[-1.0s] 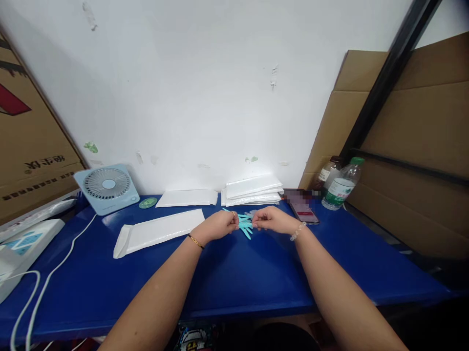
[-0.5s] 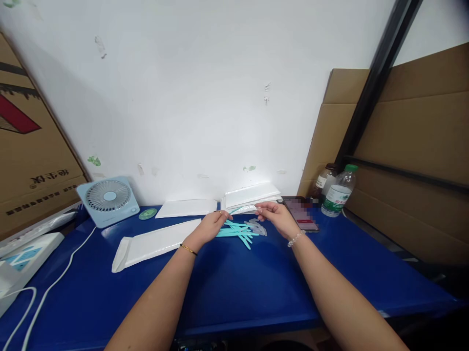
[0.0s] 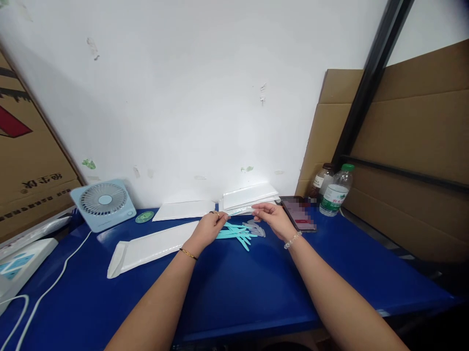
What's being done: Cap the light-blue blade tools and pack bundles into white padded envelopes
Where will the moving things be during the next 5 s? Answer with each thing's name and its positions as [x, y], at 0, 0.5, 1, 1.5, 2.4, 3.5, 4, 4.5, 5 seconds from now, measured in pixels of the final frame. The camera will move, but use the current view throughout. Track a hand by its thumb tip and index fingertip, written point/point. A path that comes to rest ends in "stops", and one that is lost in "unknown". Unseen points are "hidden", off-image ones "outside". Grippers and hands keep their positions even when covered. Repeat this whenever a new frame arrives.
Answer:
light-blue blade tool: [234, 213] [230, 217] [233, 218] [232, 221] [236, 259] stops
light-blue blade tool: hidden hidden hidden hidden [232, 231] [238, 230] [237, 254] stops
light-blue blade tool: hidden hidden hidden hidden hidden hidden [229, 229] [234, 222] [236, 223]
left hand: [228, 217]/[229, 223] [228, 219]/[229, 217] [230, 219]/[231, 217] [234, 222]/[235, 221] [228, 236]/[228, 236] [231, 236]/[230, 236] [226, 231]/[225, 227] [225, 223]/[224, 227] [227, 223]/[226, 228]
right hand: [255, 211]/[253, 209] [254, 212]/[252, 211] [251, 211]/[252, 215] [247, 215]/[248, 220] [260, 225]/[261, 228] [249, 230]/[249, 232] [264, 232]/[264, 229] [259, 222]/[258, 224] [253, 221]/[252, 225]

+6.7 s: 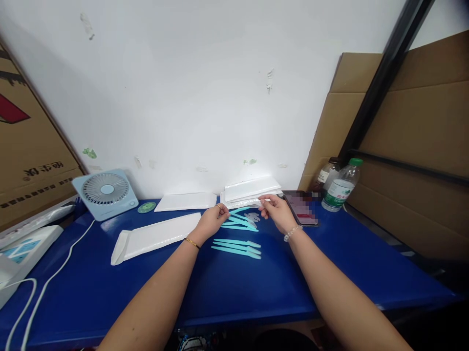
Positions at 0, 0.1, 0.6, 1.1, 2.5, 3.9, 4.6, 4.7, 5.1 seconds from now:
light-blue blade tool: [237, 210] [238, 210] [236, 210] [237, 210] [238, 210] [238, 240] stops
light-blue blade tool: hidden hidden hidden hidden hidden [237, 223] [239, 211] [239, 211] [240, 216]
left hand: [229, 214]/[228, 216] [229, 214]/[228, 216] [229, 214]/[227, 216] [229, 215]/[227, 217] [229, 215]/[227, 217] [232, 224]/[232, 224] [231, 215]/[229, 217] [231, 214]/[229, 216] [234, 218]/[231, 219]
right hand: [260, 201]/[259, 200] [260, 202]/[260, 200] [262, 205]/[260, 203] [260, 220]/[258, 221] [257, 202]/[255, 205] [256, 213]/[256, 211] [258, 201]/[259, 206] [257, 202]/[258, 206] [250, 209]/[251, 213]

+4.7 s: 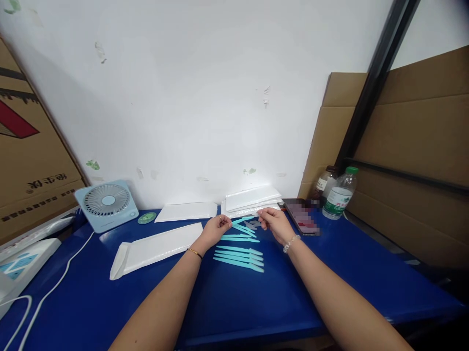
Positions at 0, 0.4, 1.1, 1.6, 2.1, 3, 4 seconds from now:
light-blue blade tool: [240, 220] [242, 225] [242, 250] stops
light-blue blade tool: hidden hidden [237, 237] [236, 227] [236, 226] [237, 246] [237, 246]
light-blue blade tool: hidden hidden hidden hidden hidden [242, 241] [236, 223]
left hand: [232, 224]/[230, 226] [236, 227]/[233, 229] [231, 236]/[230, 236] [228, 229]/[226, 231] [227, 228]/[225, 230] [234, 240]/[233, 239] [226, 227]/[225, 230]
right hand: [258, 211]/[259, 215] [252, 218]/[253, 222] [255, 229]/[255, 229] [257, 228]/[254, 229] [252, 226]/[251, 226] [266, 219]/[263, 219] [255, 221]/[252, 220]

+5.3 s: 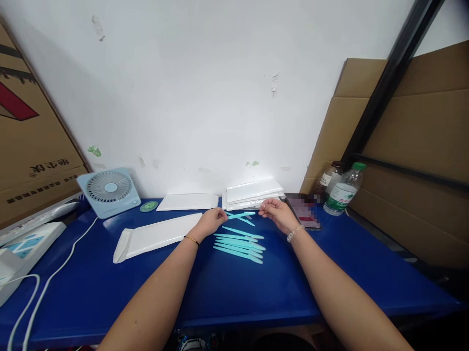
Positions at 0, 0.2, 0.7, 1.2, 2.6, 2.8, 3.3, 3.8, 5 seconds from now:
white padded envelope: [159, 236] [159, 236] [159, 236] [159, 236] [159, 236] [159, 236] [159, 236] [159, 236] [219, 196]
bundle of light-blue blade tools: hidden hidden hidden [238, 243] [243, 238] [243, 237] [249, 212] [253, 231] [267, 212]
light-blue blade tool: [237, 215] [238, 214] [240, 217] [243, 229] hidden hidden hidden hidden hidden
left hand: [227, 218]/[225, 220] [227, 217]/[225, 219] [231, 222]/[228, 224] [230, 220]/[231, 218] [239, 246]/[238, 234] [236, 242]/[236, 239] [255, 222]/[253, 220] [266, 258]/[258, 249] [200, 195]/[199, 190]
right hand: [261, 205]/[263, 205] [262, 203]/[264, 208] [254, 209]/[258, 215] [252, 218]/[253, 218] [252, 249]/[246, 233] [250, 244]/[246, 237] [261, 205]/[259, 184] [244, 232]/[241, 237] [253, 206]/[257, 207]

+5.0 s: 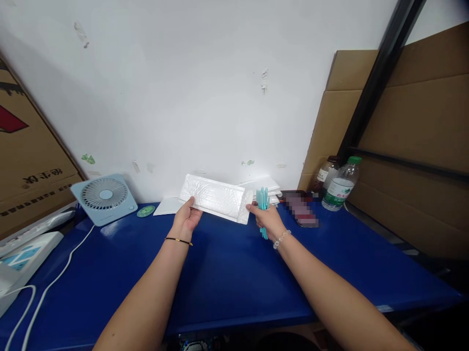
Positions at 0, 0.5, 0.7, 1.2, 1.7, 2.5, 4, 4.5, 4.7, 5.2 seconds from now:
white padded envelope: [214, 198] [216, 221] [215, 219] [223, 207] [197, 223] [199, 192] [208, 213] [167, 198] [160, 187] [148, 243]
bundle of light-blue blade tools: [263, 212] [263, 216] [271, 205] [250, 182] hidden hidden hidden [223, 232] [237, 241] [237, 241]
left hand: [195, 198]/[194, 193] [228, 246]/[230, 201] [229, 230]/[229, 203] [236, 219]/[229, 200] [210, 208]/[215, 195] [198, 221]/[201, 216] [193, 192]/[189, 185] [159, 167]/[158, 156] [159, 159]/[148, 140] [199, 233]/[193, 207]
right hand: [247, 207]/[252, 207] [249, 215]/[257, 215] [259, 197]/[263, 201] [244, 170]/[237, 179] [202, 184]/[198, 168] [220, 162]/[230, 171] [233, 247]/[233, 210] [229, 240]/[226, 224] [230, 239]/[226, 225] [232, 247]/[225, 228]

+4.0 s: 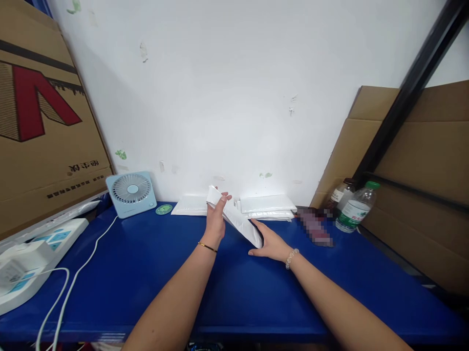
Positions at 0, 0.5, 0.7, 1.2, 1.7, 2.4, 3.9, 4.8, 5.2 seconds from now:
white padded envelope: [236, 217] [211, 198] [211, 189] [175, 239] [178, 237] stops
bundle of light-blue blade tools: hidden [244, 238] [258, 248] stops
light-blue blade tool: hidden hidden hidden [232, 227] [255, 225] stops
left hand: [224, 196]/[217, 188] [209, 171]/[201, 160] [216, 165]/[202, 146] [220, 235]/[213, 210] [248, 225]/[247, 226] [255, 233]/[250, 233] [245, 225]/[244, 227] [255, 227]/[251, 231] [246, 221]/[244, 225]
right hand: [252, 254]/[252, 218] [249, 246]/[244, 230] [250, 246]/[244, 231] [253, 253]/[245, 234] [265, 226]/[263, 225] [268, 238]/[268, 236] [270, 225]/[269, 229] [269, 232]/[272, 233] [275, 226]/[277, 227]

